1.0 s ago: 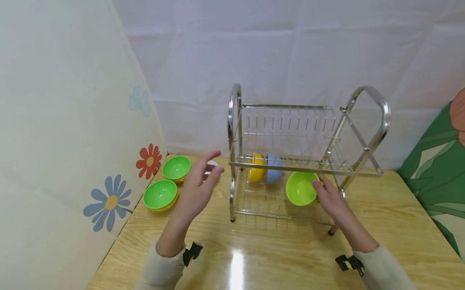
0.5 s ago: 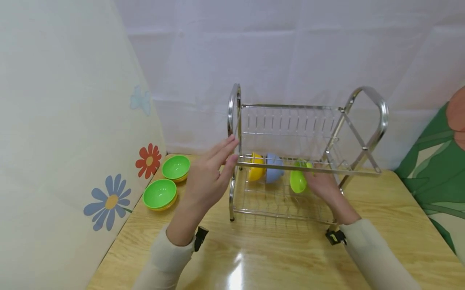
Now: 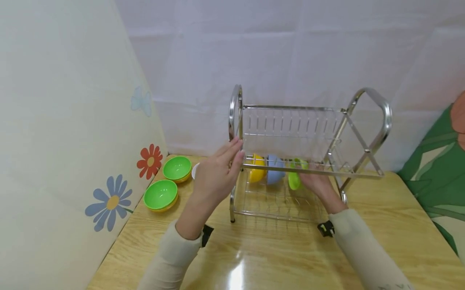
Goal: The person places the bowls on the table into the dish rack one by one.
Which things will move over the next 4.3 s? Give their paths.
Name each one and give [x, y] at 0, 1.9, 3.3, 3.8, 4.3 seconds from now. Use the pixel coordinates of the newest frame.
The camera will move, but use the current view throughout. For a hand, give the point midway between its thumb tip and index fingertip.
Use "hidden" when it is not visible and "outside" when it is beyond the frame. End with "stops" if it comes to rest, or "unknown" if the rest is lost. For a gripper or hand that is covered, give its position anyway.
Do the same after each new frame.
left hand: [244, 145] [244, 146] [243, 148] [243, 148] [219, 146]
right hand: [304, 164] [294, 164] [364, 163] [365, 152] [366, 154]

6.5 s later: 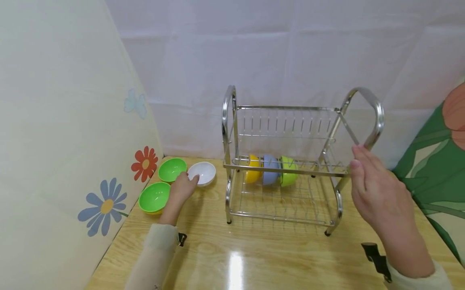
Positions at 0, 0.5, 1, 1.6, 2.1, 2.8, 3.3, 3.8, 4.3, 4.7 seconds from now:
white bowl: [202, 173] [202, 173] [201, 174] [204, 173] [202, 172] [199, 176] [198, 178] [197, 186] [205, 193] [212, 197]
left hand: [192, 176] [191, 179] [194, 180] [194, 179] [195, 179] [191, 182] [189, 183] [189, 188] [197, 192] [204, 194]

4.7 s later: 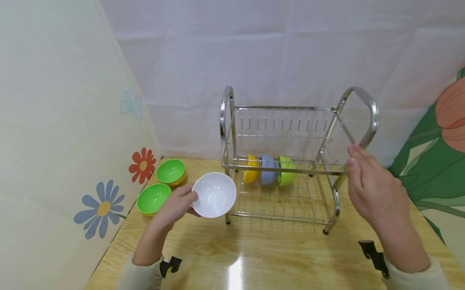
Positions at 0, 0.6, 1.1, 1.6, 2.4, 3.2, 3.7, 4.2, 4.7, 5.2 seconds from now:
white bowl: [214, 195] [228, 198] [240, 201] [251, 202] [265, 205] [270, 209] [275, 207] [298, 195] [307, 193] [306, 189]
left hand: [203, 194] [217, 196] [230, 198] [240, 199] [253, 199] [261, 204] [261, 202] [233, 181] [221, 162] [238, 153]
right hand: [357, 152] [356, 151] [369, 153] [343, 192] [289, 196] [290, 201] [298, 196] [314, 184] stops

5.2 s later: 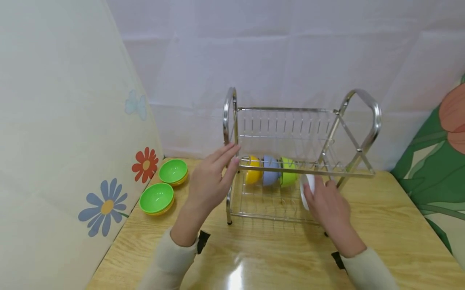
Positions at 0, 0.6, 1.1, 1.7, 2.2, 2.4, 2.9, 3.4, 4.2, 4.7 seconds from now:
white bowl: [308, 190] [306, 179] [304, 174] [303, 169] [303, 171] [303, 172] [302, 174] [304, 174] stops
right hand: [316, 184] [314, 178] [312, 177] [307, 169] unknown

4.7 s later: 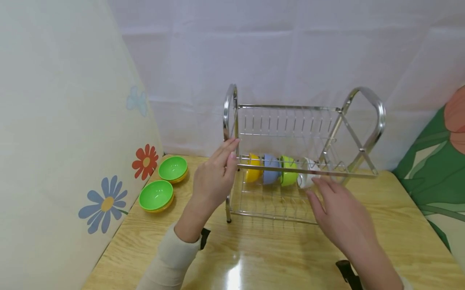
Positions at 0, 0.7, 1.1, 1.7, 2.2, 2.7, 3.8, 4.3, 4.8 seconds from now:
left hand: [239, 146] [237, 147] [235, 147] [211, 153] [185, 158] [164, 168] [144, 188] [141, 194] [140, 200]
right hand: [313, 186] [364, 173] [361, 154] stops

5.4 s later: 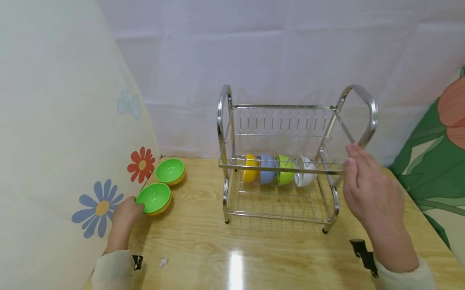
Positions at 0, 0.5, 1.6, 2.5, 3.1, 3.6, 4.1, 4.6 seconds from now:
bright green bowl: [153, 197] [153, 197] [156, 191] [159, 199] [179, 203] [197, 204] [210, 207] [219, 210]
left hand: [136, 205] [134, 203] [140, 197] [158, 203] [175, 204] [190, 204] [202, 205] [209, 204]

